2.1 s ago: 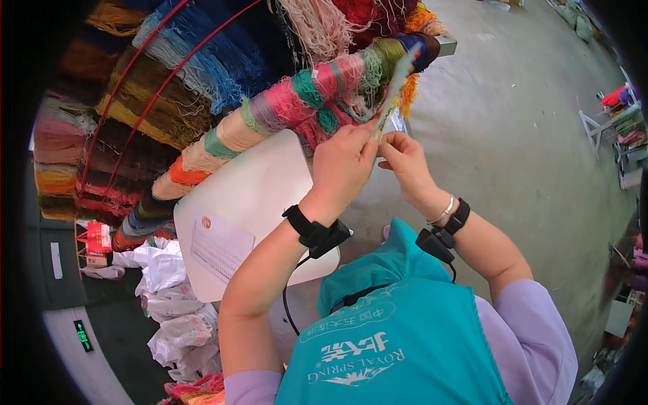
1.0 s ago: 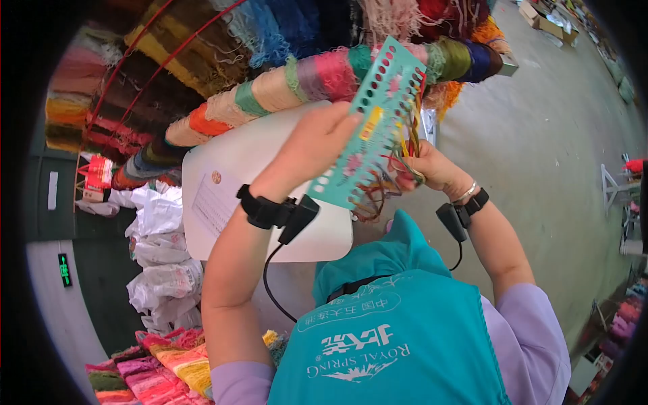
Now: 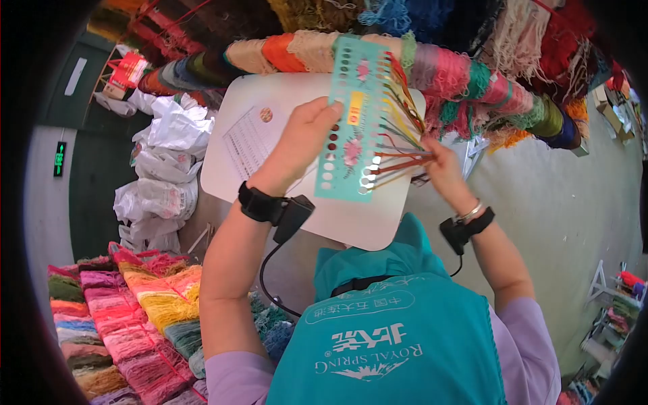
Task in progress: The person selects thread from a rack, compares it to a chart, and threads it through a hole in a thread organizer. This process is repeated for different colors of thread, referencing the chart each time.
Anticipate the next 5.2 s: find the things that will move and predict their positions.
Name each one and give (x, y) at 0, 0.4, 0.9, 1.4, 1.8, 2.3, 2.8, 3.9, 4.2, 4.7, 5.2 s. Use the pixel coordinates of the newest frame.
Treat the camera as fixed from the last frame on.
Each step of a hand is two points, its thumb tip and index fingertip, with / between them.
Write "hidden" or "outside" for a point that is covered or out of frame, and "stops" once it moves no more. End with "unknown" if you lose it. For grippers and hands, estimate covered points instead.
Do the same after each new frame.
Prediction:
teal thread organizer card with threads: (354, 117) (325, 137) (292, 40) (233, 46) (307, 164) (294, 145) stops
left hand: (340, 103)/(352, 113) (315, 128)/(331, 131) (240, 174)/(241, 163) (242, 183)/(238, 167) (239, 181)/(236, 164) (242, 191)/(243, 180) (242, 188)/(243, 176) (235, 185)/(238, 170) (236, 185)/(242, 168) (234, 186)/(243, 168) (225, 173)/(231, 160)
right hand: (420, 165)/(416, 141) (404, 135)/(394, 125) (326, 6)/outside (254, 2)/outside (346, 157)/(347, 155) (345, 154)/(350, 153) (345, 153)/(352, 153) (346, 152)/(356, 153) (341, 153)/(350, 153) (334, 153)/(345, 155) (322, 154)/(336, 149)

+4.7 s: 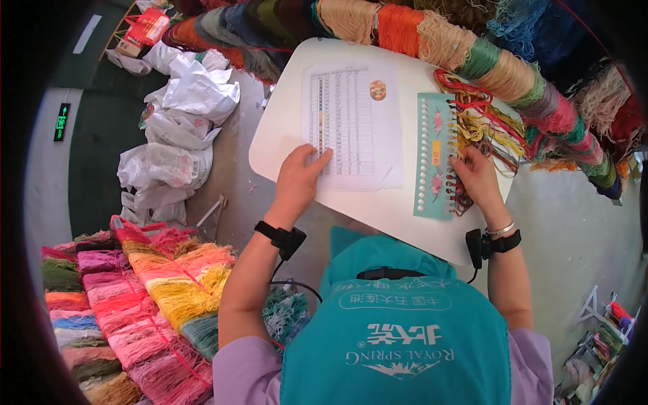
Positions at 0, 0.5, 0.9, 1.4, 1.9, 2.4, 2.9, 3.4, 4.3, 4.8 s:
left hand: (310, 172)/(329, 152) (298, 154)/(312, 139) (297, 148)/(310, 133) stops
right hand: (453, 161)/(459, 164) (439, 158)/(449, 155) (428, 157)/(440, 159) outside unknown

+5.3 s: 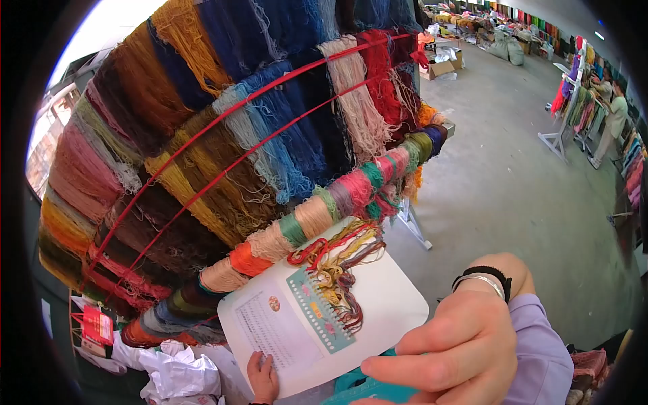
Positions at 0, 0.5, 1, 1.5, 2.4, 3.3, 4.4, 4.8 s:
right hand: outside outside (314, 193)/(304, 179) (283, 147)/(274, 126) (259, 151)/(250, 134) (245, 155)/(220, 144) (238, 173)/(218, 151) (238, 172)/(218, 150)

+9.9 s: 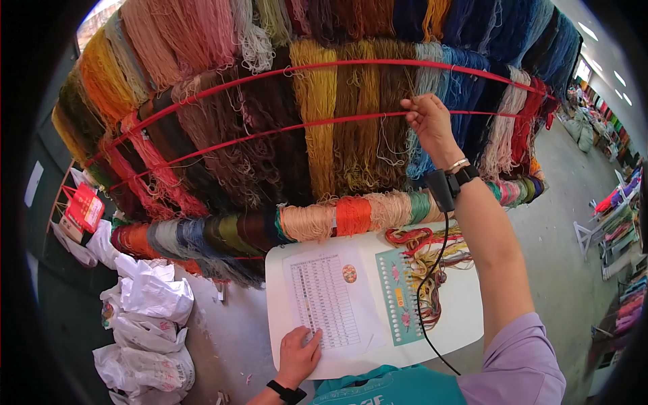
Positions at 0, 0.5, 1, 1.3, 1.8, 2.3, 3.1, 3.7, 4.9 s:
left hand: (317, 349)/(320, 334) (315, 349)/(319, 334) (314, 350)/(317, 334) (318, 350)/(319, 334) (315, 348)/(318, 333) (313, 349)/(315, 333) (308, 347)/(312, 332) (280, 337)/(286, 327) (157, 151)/(159, 150)
right hand: (416, 98)/(419, 101) (415, 103)/(416, 106) (408, 105)/(408, 106) (410, 106)/(409, 107) (404, 135)/(403, 120) (404, 241)/(395, 224) unknown

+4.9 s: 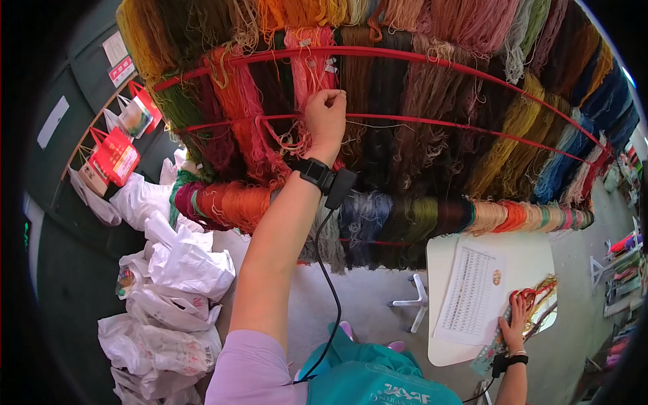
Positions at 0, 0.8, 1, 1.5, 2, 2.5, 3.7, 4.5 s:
teal thread organizer card with threads: (493, 347) (493, 347) (493, 347) (493, 347) (493, 347) (493, 347) (493, 347) (484, 335)
thin brown thread strand: (340, 85) (339, 81) (343, 73) (348, 285) (362, 363) (504, 369) (533, 332) (518, 305)
left hand: (343, 94)/(338, 93) (336, 87)/(335, 88) (339, 83)/(341, 86) (340, 299)/(345, 294) (361, 368)/(356, 368) (493, 369)/(490, 369) (527, 334)/(524, 332) (515, 274)/(521, 265)
right hand: (501, 321)/(515, 297) (501, 321)/(515, 297) (501, 319)/(515, 297) (502, 320)/(515, 297) (522, 325)/(525, 316) (518, 371)/(511, 374) (533, 340)/(535, 330) (519, 307)/(517, 308)

